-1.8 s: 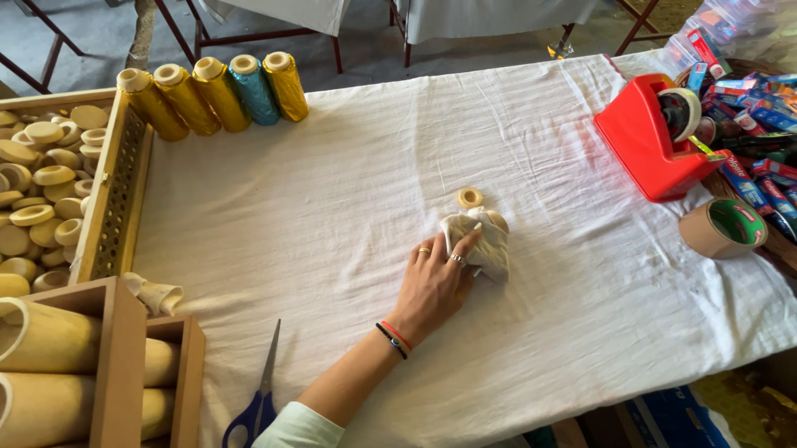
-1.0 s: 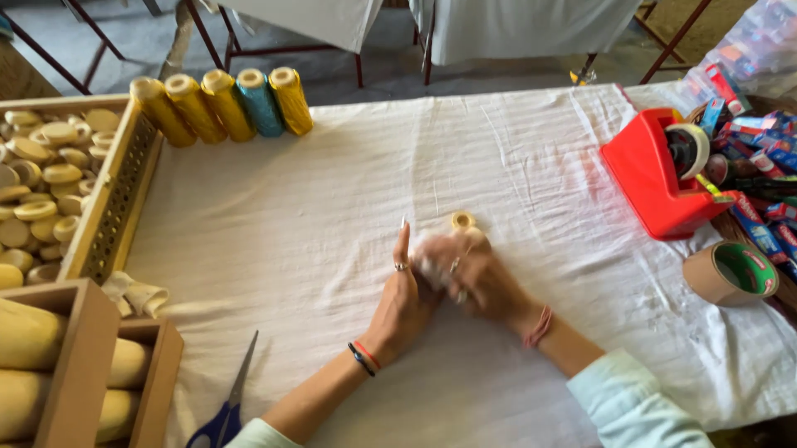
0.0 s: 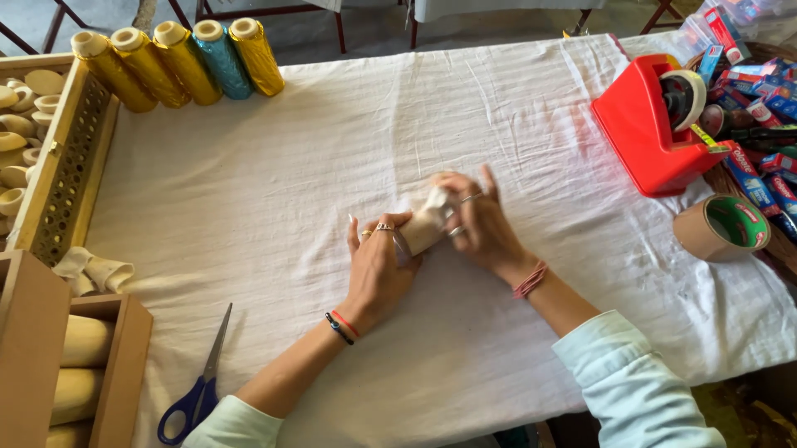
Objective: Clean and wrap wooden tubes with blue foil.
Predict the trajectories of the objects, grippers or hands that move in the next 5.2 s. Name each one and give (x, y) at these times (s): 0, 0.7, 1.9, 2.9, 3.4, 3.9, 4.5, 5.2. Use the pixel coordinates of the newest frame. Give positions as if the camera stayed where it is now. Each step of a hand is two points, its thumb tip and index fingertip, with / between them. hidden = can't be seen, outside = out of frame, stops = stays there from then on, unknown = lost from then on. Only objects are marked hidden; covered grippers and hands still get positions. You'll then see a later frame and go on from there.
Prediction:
small white cleaning cloth: (437, 203) (436, 200) (416, 223) (426, 196) (420, 207) (433, 204) (436, 196) (432, 212)
left hand: (425, 255)/(408, 219) (438, 259)/(393, 195) (434, 263)/(397, 193) (423, 257)/(399, 214) (425, 257)/(396, 201) (434, 264)/(408, 221) (431, 259)/(404, 218) (420, 260)/(400, 217)
right hand: (443, 223)/(437, 192) (448, 214)/(438, 194) (435, 242)/(422, 221) (439, 228)/(423, 199) (432, 242)/(414, 205) (443, 236)/(423, 204) (450, 222)/(434, 187) (431, 255)/(405, 210)

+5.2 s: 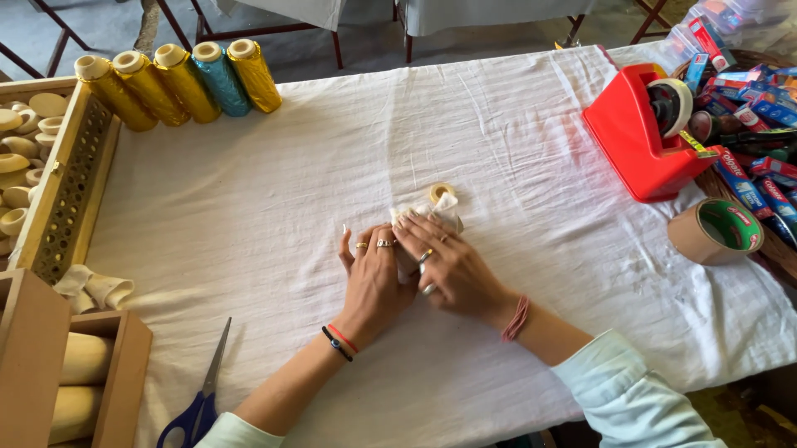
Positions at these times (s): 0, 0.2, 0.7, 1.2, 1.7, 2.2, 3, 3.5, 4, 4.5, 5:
bare wooden tube: (420, 235) (421, 234) (418, 243) (420, 240) (422, 237) (424, 233) (419, 238) (396, 242) (410, 236) (413, 237) (418, 230)
small white cleaning cloth: (430, 221) (433, 194) (429, 201) (433, 209) (437, 216) (458, 221) (462, 225) (437, 230) (452, 232) (430, 260) (393, 242)
left hand: (418, 270)/(397, 227) (426, 265)/(400, 225) (428, 265)/(403, 232) (425, 264)/(400, 227) (422, 268)/(402, 229) (426, 261)/(405, 226) (430, 256)/(403, 227) (381, 217)/(397, 263) (387, 225)/(401, 239) (397, 233)/(432, 240) (369, 228)/(426, 239)
right hand: (429, 264)/(402, 220) (450, 236)/(426, 203) (450, 234)/(427, 208) (437, 242)/(424, 221) (431, 250)/(408, 225) (460, 215)/(452, 197) (459, 219)/(460, 201) (437, 263)/(439, 250) (453, 237)/(456, 211) (452, 245)/(442, 220) (405, 288)/(384, 255)

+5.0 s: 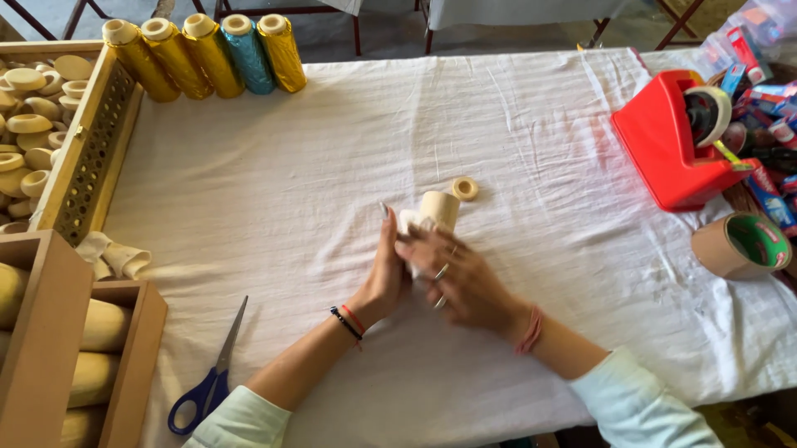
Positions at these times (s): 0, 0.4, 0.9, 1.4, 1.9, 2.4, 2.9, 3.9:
bare wooden tube: (436, 220) (437, 241) (435, 263) (405, 231) (426, 253) (435, 258) (446, 252) (434, 236)
small white cleaning cloth: (413, 231) (463, 233) (476, 241) (415, 222) (454, 231) (471, 236) (480, 223) (464, 247)
left hand: (386, 216)/(442, 230) (457, 271)/(444, 230) (439, 258)/(461, 258) (395, 221)/(422, 223) (415, 225)/(445, 240) (430, 243)/(459, 268) (441, 249)/(460, 266) (453, 247)/(426, 210)
right hand: (422, 278)/(404, 243) (466, 219)/(454, 207) (483, 224)/(464, 226) (428, 265)/(410, 230) (461, 222)/(448, 212) (491, 219)/(468, 223) (499, 211)/(472, 209) (482, 221)/(454, 216)

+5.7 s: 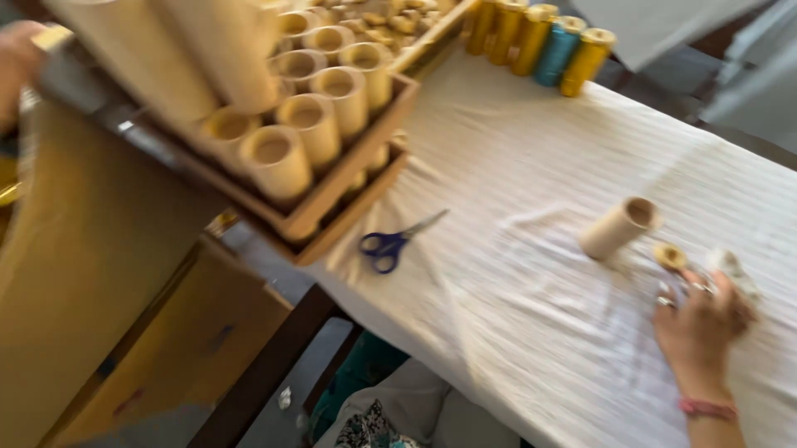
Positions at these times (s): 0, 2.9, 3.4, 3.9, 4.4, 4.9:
small white cleaning cloth: (731, 274) (705, 282) (740, 300) stops
blue and silver foil sheet: hidden hidden (694, 289) (617, 317) (626, 302) (631, 304)
right hand: (665, 297)/(685, 286) (670, 290)/(705, 282) (690, 312)/(689, 295) (626, 321)/(633, 305) (649, 309)/(641, 304) (644, 315)/(658, 300)

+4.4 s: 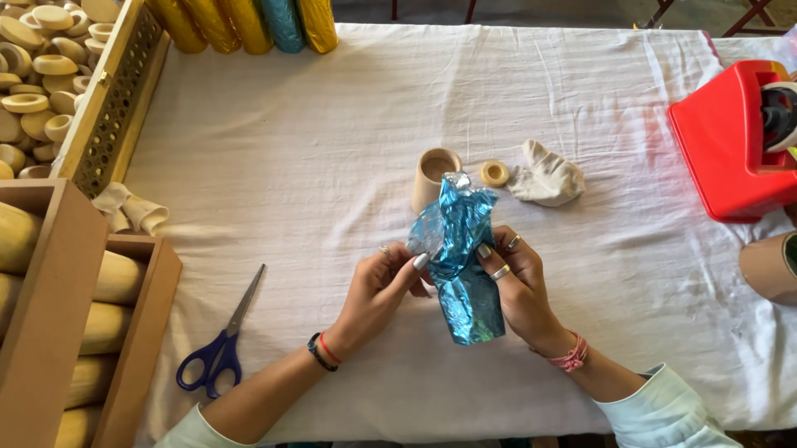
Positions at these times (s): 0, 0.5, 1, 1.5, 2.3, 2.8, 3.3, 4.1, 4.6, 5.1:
blue and silver foil sheet: (460, 258) (462, 262) (453, 262) (452, 266) (447, 271) (442, 269) (445, 265) (472, 246) (448, 265) (407, 252)
left hand: (421, 266)/(426, 267) (443, 301)/(448, 279) (438, 295)/(439, 287) (441, 299)/(438, 284) (450, 309)/(442, 297) (451, 311)/(446, 303) (451, 321)/(446, 309) (438, 298)/(414, 236) (408, 263)/(413, 258) (345, 213)/(349, 208)
right hand: (481, 251)/(473, 250) (479, 261)/(483, 239) (471, 261)/(474, 245) (469, 261)/(473, 246) (462, 267)/(469, 254) (462, 268)/(468, 254) (467, 263)/(471, 248) (487, 253)/(483, 246) (466, 262)/(477, 259) (439, 313)/(435, 313)

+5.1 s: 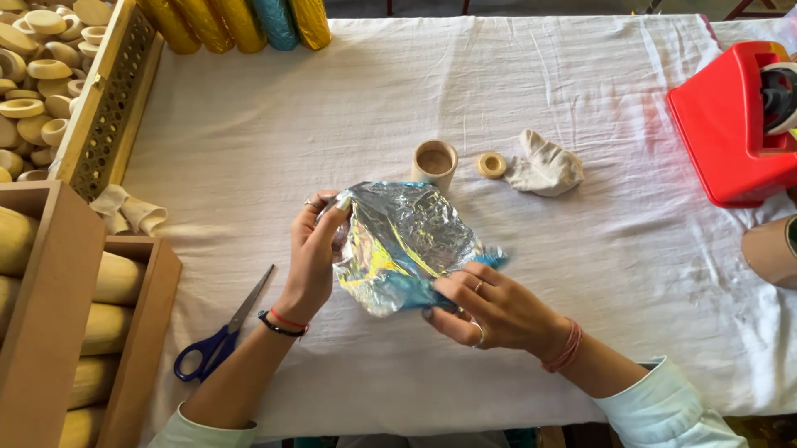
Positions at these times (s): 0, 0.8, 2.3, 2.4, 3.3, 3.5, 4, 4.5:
blue and silver foil sheet: (405, 246) (390, 287) (443, 375) (448, 384) (454, 371) (454, 372) (440, 363) (433, 358)
left hand: (342, 209)/(346, 204) (331, 201)/(339, 196) (438, 294)/(437, 292) (442, 299)/(440, 295) (429, 284)/(437, 272) (431, 284)/(438, 262) (432, 279)/(434, 249) (426, 271)/(421, 264)
right hand: (438, 306)/(434, 306) (444, 338)/(452, 307) (460, 251)/(461, 256) (486, 229)/(483, 234) (658, 262)/(664, 253) (504, 279)/(502, 260) (455, 258)/(445, 248) (451, 274)/(452, 266)

